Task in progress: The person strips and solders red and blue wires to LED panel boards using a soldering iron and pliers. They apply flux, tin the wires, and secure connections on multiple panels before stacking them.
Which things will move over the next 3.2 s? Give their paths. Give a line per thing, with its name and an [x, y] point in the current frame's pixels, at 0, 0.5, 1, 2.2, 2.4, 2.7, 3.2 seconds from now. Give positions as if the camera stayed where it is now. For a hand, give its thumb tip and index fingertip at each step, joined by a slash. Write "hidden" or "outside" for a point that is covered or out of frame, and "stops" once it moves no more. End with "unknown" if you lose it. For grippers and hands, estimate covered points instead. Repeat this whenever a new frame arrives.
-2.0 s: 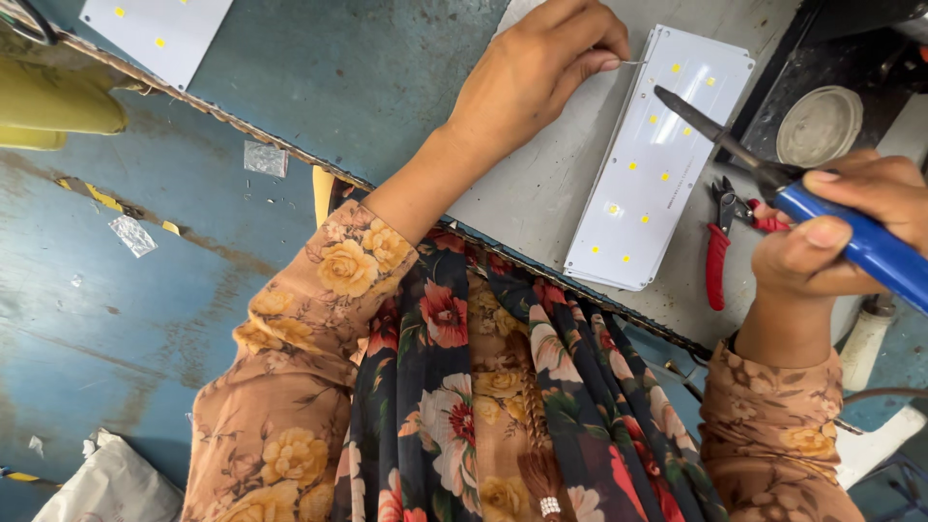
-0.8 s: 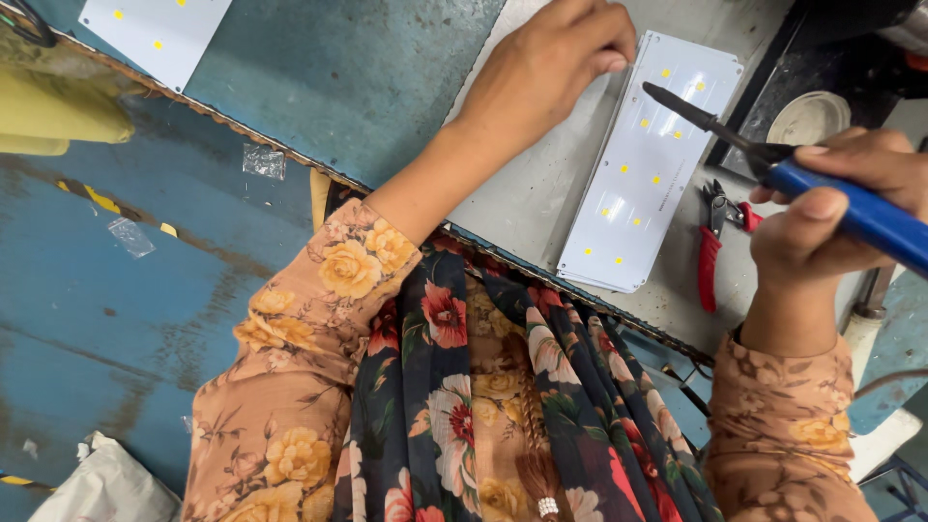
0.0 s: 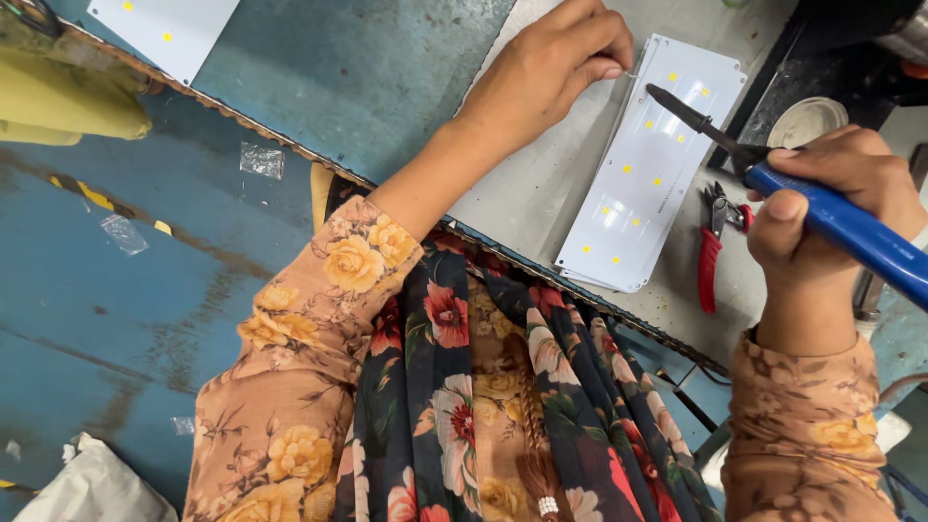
blue-handled soldering iron: [776, 181] [782, 183] [784, 181] outside outside outside outside
white LED panel board: [651, 162] [650, 166] [643, 167] [641, 160] [641, 160] [644, 162] [497, 175]
thin solder wire strand: [629, 74] [642, 84] [641, 87] [622, 47] stops
left hand: [621, 68]/[617, 58] [630, 73]/[630, 70] [631, 74]/[630, 72] [614, 104]/[601, 57] [596, 156]/[582, 99] [589, 184]/[584, 126] [453, 197]/[452, 147]
right hand: [774, 197]/[807, 160] [791, 200]/[810, 161] [794, 193]/[816, 157] outside/[907, 232] outside/[912, 247] outside outside

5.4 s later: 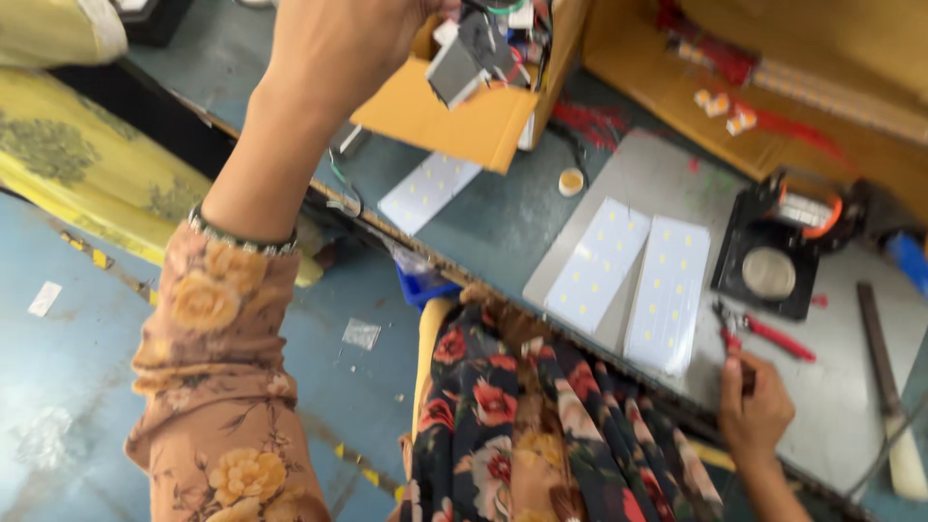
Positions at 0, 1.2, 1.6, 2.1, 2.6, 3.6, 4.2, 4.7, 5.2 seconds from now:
metal LED driver box with wires: hidden [603, 299] [575, 343] [574, 365] [509, 347] [532, 330] [536, 334] [514, 317] [482, 245]
right hand: [730, 360]/[734, 358] [639, 273]/[582, 281] [601, 298]/[555, 296] [599, 331]/[544, 360] [585, 335]/[560, 332] [656, 330]/[632, 330] [674, 348]/[615, 329] [706, 288]/[689, 298] [636, 252]/[613, 253]

